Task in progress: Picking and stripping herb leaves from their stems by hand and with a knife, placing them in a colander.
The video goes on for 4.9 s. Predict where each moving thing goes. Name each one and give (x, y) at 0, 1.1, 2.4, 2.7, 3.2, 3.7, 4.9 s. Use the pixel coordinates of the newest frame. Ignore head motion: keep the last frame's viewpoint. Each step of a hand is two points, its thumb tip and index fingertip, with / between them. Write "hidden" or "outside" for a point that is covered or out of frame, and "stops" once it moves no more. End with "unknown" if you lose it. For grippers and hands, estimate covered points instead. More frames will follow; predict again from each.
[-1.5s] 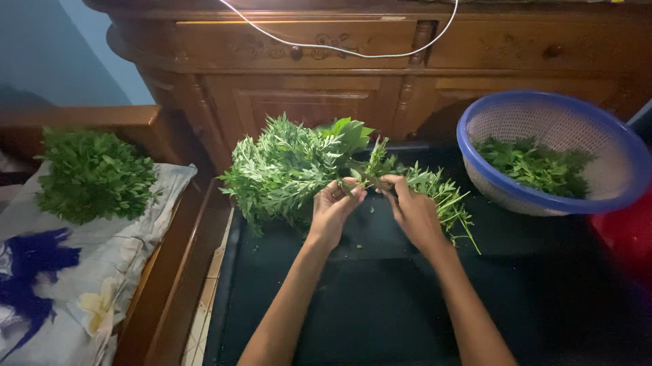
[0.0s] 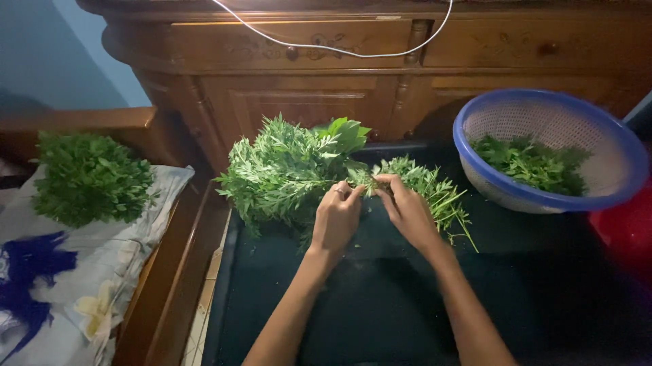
kitchen knife: (373, 183) (397, 169) (400, 168) (504, 109) (474, 133) (397, 176) (384, 176)
leafy herb sprig: (363, 180) (371, 176) (370, 168) hidden hidden hidden hidden
left hand: (357, 198)/(362, 187) (351, 190)/(352, 185) (351, 192)/(352, 184) (393, 234)/(391, 203) (336, 189)/(339, 182) (327, 180)/(328, 175) (348, 188)/(341, 185)
right hand: (379, 193)/(380, 177) (398, 179)/(406, 175) (391, 179)/(394, 176) (480, 133)/(486, 130) (460, 160)/(466, 174) (393, 198)/(400, 180) (374, 188)/(372, 175)

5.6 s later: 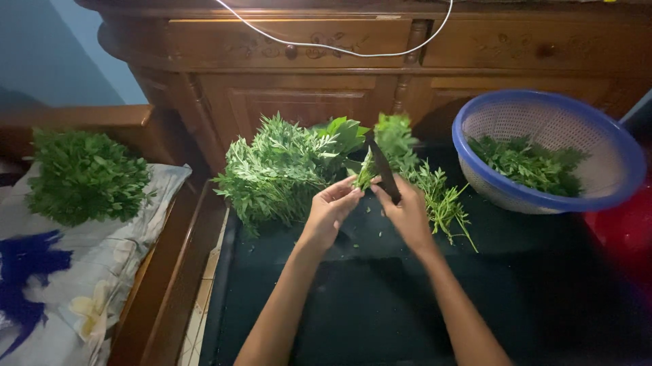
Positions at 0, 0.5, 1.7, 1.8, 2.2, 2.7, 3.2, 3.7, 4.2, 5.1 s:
kitchen knife: (385, 173) (364, 185) (357, 192) (356, 190) (400, 167) (380, 184) (362, 186) (381, 186) (374, 188) (374, 188)
leafy herb sprig: (385, 150) (363, 148) (374, 166) (375, 163) (381, 162) (387, 157) (386, 165) (381, 161) stops
left hand: (354, 193)/(356, 178) (349, 192)/(351, 185) (360, 196)/(359, 188) (360, 199)/(358, 197) (347, 191)/(352, 184) (359, 193)/(363, 184) (357, 195)/(358, 186) (362, 193)/(361, 188) (349, 188)/(350, 183) (356, 190)/(361, 185)
right hand: (373, 189)/(374, 182) (364, 198)/(362, 182) (373, 203)/(364, 182) (378, 204)/(369, 186) (392, 177)/(400, 174) (376, 190)/(379, 176) (371, 198)/(369, 175) (374, 189)/(382, 182) (370, 192)/(374, 181) (369, 194)/(375, 183)

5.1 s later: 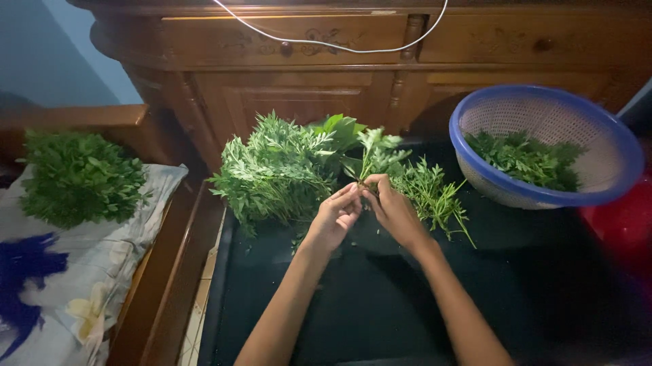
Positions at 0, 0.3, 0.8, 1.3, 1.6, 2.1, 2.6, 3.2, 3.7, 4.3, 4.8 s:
kitchen knife: (369, 187) (387, 178) (381, 175) (392, 170) (404, 175) (381, 181) (370, 182) (375, 184) (369, 180) (378, 186) (515, 125)
leafy herb sprig: (374, 156) (373, 153) (381, 158) (377, 161) (373, 164) (366, 170) (367, 168) (371, 165) (371, 168) (373, 164) (370, 177)
right hand: (364, 194)/(370, 182) (378, 183)/(386, 175) (381, 186)/(384, 174) (389, 180)/(394, 167) (394, 175)/(398, 165) (379, 188)/(381, 172) (373, 191)/(371, 170) (376, 192)/(379, 178) (377, 199)/(370, 178) (387, 199)/(381, 181) (481, 141)/(493, 132)

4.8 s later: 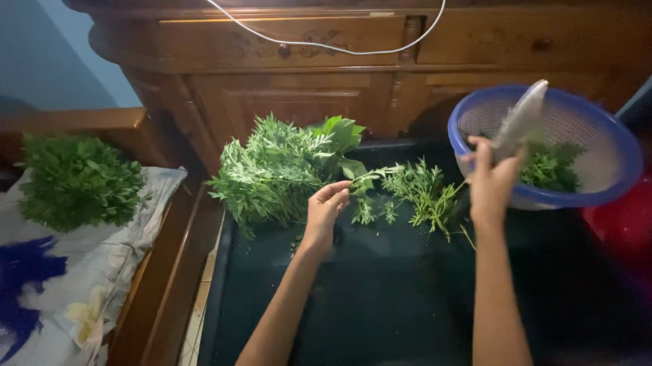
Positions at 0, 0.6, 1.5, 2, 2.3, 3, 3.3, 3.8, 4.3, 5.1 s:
kitchen knife: (515, 124) (502, 124) (484, 123) (365, 180) (364, 179) (369, 179) (367, 176) (356, 181) (362, 183) (448, 132)
leafy herb sprig: (371, 178) (327, 161) (369, 195) (349, 188) (352, 191) (362, 193) (351, 183) (355, 186) (355, 183) (370, 182)
left hand: (347, 192)/(350, 185) (306, 177)/(297, 170) (347, 188)/(348, 180) (351, 192)/(348, 185) (354, 192)/(355, 188) (364, 195)/(359, 193) (345, 185)/(346, 183) (354, 192)/(352, 189) (355, 195)/(350, 180) (365, 196)/(365, 184)
right hand: (482, 140)/(493, 131) (358, 215)/(375, 205) (463, 145)/(461, 141) (361, 199)/(355, 186) (362, 199)/(363, 189) (371, 193)/(379, 187) (365, 193)/(367, 188) (361, 198)/(362, 183) (364, 195)/(365, 178) (440, 142)/(430, 148)

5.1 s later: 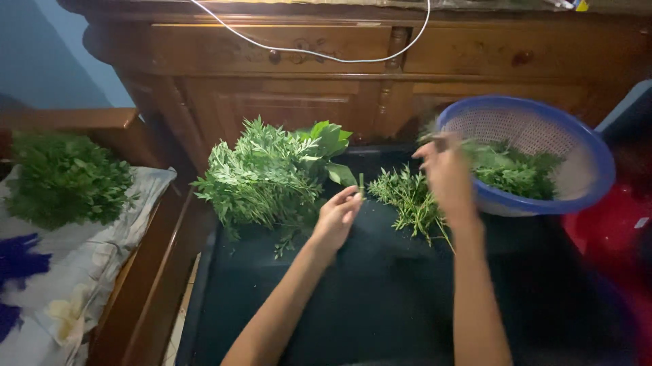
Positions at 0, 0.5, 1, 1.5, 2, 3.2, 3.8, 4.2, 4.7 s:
kitchen knife: (436, 138) (441, 137) (410, 156) (384, 172) (369, 176) (379, 176) (365, 183) (351, 189) (358, 188)
leafy herb sprig: hidden hidden hidden hidden (290, 194) (353, 189) (340, 189) (337, 192) (338, 195)
left hand: (356, 199)/(356, 188) (370, 194)/(366, 193) (337, 202)/(327, 204) (310, 195)/(309, 178) (275, 179)/(271, 172) (334, 191)/(335, 192) (332, 190)/(332, 190) (335, 194)/(338, 192) (342, 199)/(347, 195)
right hand: (428, 148)/(419, 153) (421, 158)/(421, 152) (403, 198)/(408, 190) (380, 193)/(390, 182) (368, 193)/(369, 184) (364, 188)/(362, 177) (364, 190)/(364, 180) (354, 199)/(355, 180) (369, 203)/(365, 184)

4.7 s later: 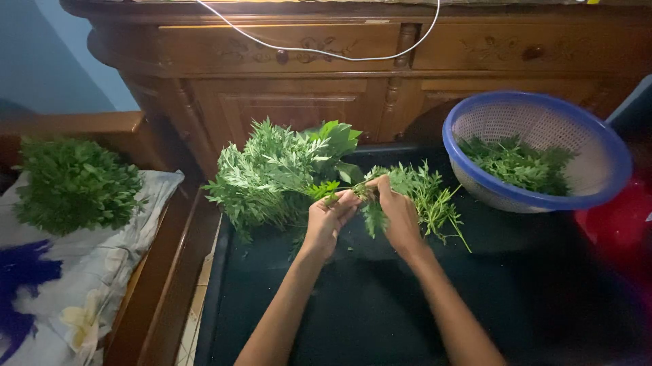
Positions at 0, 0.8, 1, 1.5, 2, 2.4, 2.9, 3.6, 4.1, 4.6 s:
kitchen knife: (365, 185) (358, 191) (356, 189) (356, 190) (357, 195) (365, 189) (523, 128) (510, 141) (352, 186) (349, 193)
leafy herb sprig: (344, 192) (345, 196) (346, 194) (345, 189) (349, 190) (368, 172) (504, 129) hidden hidden hidden
leafy herb sprig: hidden hidden hidden hidden hidden hidden hidden hidden (262, 142) (314, 137)
left hand: (348, 196)/(353, 193) (344, 195)/(349, 191) (344, 195)/(349, 191) (342, 197)/(347, 192) (344, 199)/(349, 198) (346, 197)/(352, 193) (330, 198)/(330, 191) (319, 200)/(313, 210) (303, 185)/(299, 176) (314, 189)/(310, 177)
right hand: (376, 200)/(372, 181) (357, 201)/(358, 185) (358, 200)/(357, 184) (359, 203)/(355, 186) (357, 202)/(362, 191) (360, 199)/(371, 190) (485, 147)/(501, 132) (487, 153)/(508, 159) (347, 207)/(351, 197) (347, 216)/(350, 210)

